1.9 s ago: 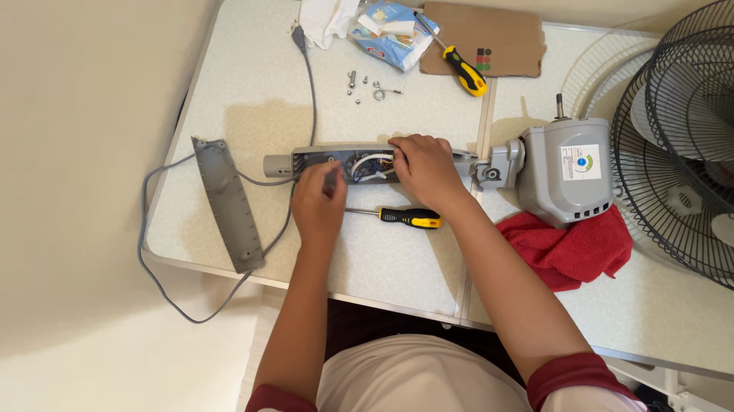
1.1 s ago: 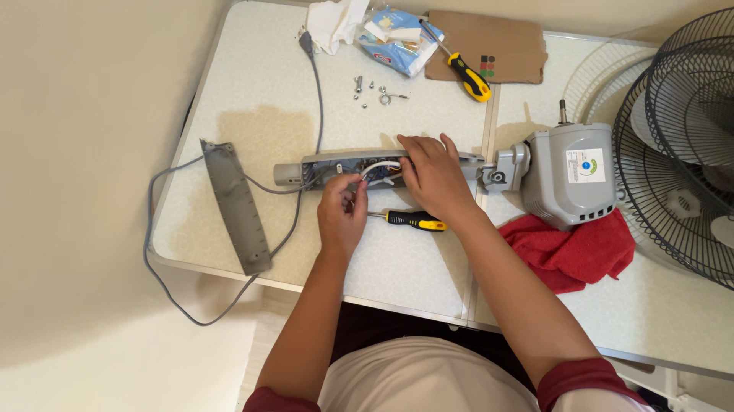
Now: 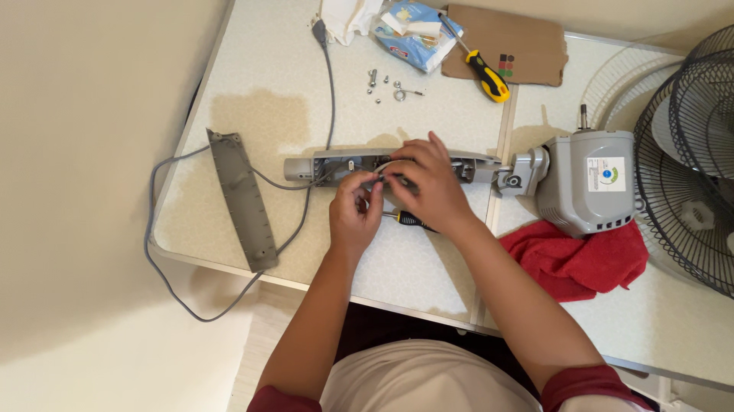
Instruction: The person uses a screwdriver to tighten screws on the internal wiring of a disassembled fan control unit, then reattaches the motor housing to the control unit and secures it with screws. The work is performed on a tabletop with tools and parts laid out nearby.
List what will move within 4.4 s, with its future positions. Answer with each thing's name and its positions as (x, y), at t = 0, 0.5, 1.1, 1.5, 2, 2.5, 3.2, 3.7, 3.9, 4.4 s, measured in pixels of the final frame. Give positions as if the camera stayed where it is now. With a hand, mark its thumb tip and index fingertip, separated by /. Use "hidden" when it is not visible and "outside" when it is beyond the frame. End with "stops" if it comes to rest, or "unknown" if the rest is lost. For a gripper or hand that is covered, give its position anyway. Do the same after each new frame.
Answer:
black and yellow screwdriver: (408, 219) (408, 219) (408, 219) (408, 219) (411, 212) (409, 220) (369, 230) (356, 239) (351, 237) (348, 229)
left hand: (380, 186)/(368, 174) (381, 186)/(374, 175) (383, 188)/(378, 179) (382, 189)/(379, 180) (346, 179)/(339, 170) (365, 218)/(356, 209) (366, 218)/(358, 187) (358, 228)/(347, 195) (363, 233)/(346, 199) (357, 226)/(343, 193)
right hand: (391, 182)/(390, 174) (414, 126)/(416, 122) (416, 111)/(416, 96) (441, 173)/(441, 153) (422, 232)/(420, 207) (424, 242)/(428, 225) (377, 287)/(382, 248) (446, 184)/(460, 161) (445, 169)/(456, 139) (440, 175)/(447, 145)

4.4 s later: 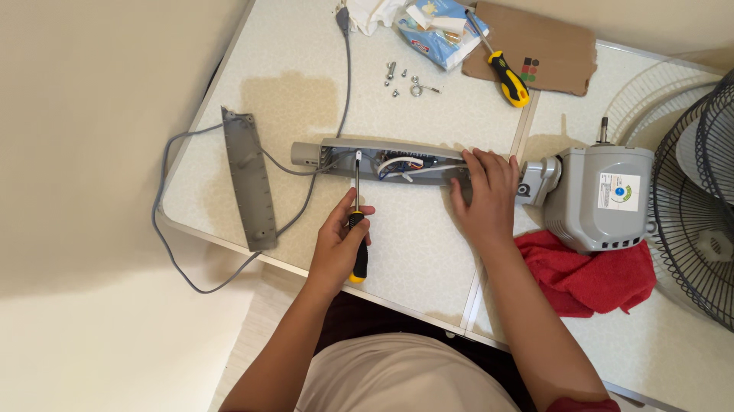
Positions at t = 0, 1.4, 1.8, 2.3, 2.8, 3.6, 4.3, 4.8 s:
left hand: (366, 224)/(356, 190) (363, 220)/(354, 188) (361, 216)/(337, 191) (350, 216)/(352, 207) (359, 223)/(346, 201) (353, 209)/(355, 193) (359, 222)/(350, 194) (361, 220)/(353, 193)
right hand: (454, 183)/(465, 153) (442, 191)/(461, 155) stops

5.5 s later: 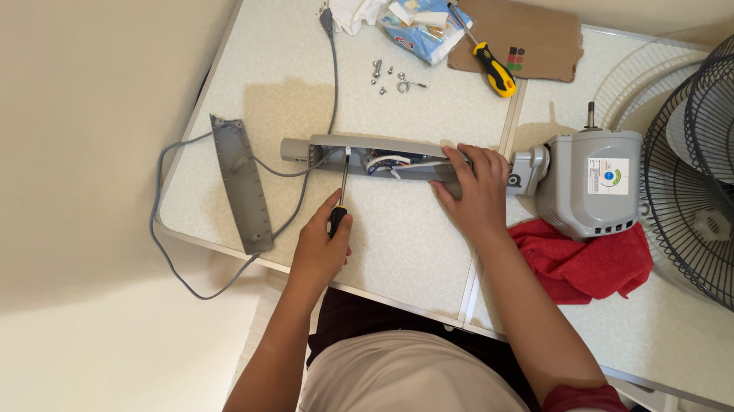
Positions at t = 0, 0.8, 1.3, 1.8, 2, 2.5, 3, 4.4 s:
left hand: (351, 218)/(342, 191) (346, 217)/(338, 189) (351, 212)/(339, 183) (352, 212)/(339, 184) (349, 216)/(341, 192) (341, 205)/(338, 190) (337, 206)/(341, 199) (348, 211)/(339, 194)

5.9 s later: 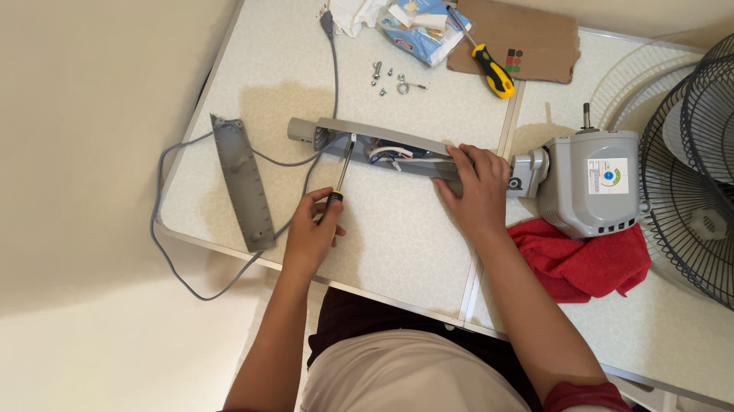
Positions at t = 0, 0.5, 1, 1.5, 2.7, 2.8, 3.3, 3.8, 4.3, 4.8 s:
left hand: (339, 202)/(333, 190) (339, 199)/(344, 195) (344, 211)/(331, 191) (346, 209)/(336, 190) (347, 216)/(336, 196) (347, 216)/(336, 196) (347, 216)/(336, 196) (346, 214)/(336, 198) (332, 204)/(339, 198) (328, 201)/(339, 189)
right hand: (436, 183)/(450, 149) (437, 182)/(451, 148) (436, 183)/(451, 147) (431, 144)/(444, 142) (402, 135)/(409, 139) (402, 135)/(409, 138) (402, 135)/(407, 138) (401, 137)/(406, 139) stops

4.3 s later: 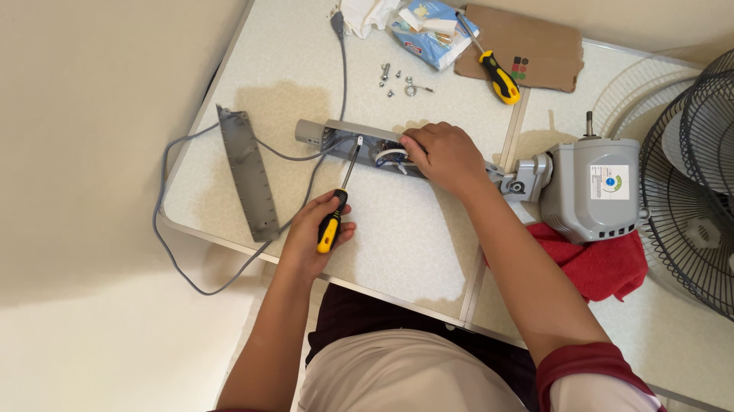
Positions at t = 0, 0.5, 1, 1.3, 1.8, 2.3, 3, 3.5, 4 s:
left hand: (333, 199)/(340, 194) (329, 196)/(340, 185) (336, 202)/(340, 190) (332, 206)/(334, 196) (338, 217)/(324, 190) (349, 222)/(334, 197) (333, 210)/(336, 200) (337, 215)/(326, 196) (330, 206)/(328, 199)

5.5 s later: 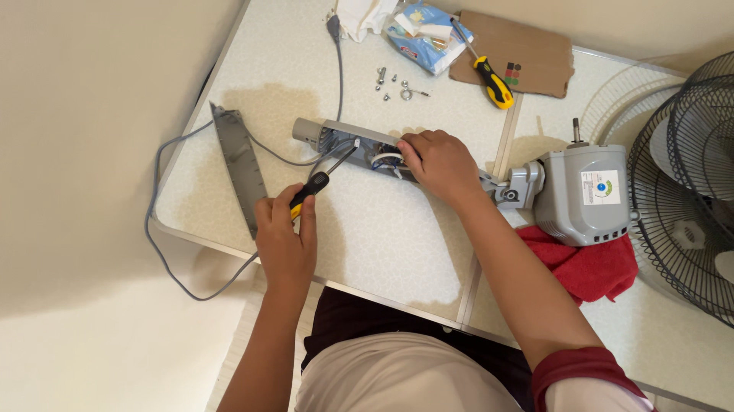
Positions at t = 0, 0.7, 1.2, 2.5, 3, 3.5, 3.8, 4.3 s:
left hand: (311, 199)/(298, 185) (320, 203)/(295, 176) (322, 203)/(295, 177) (327, 198)/(311, 175) (320, 204)/(304, 171) (322, 192)/(307, 183) (317, 210)/(303, 180) (323, 197)/(303, 183)

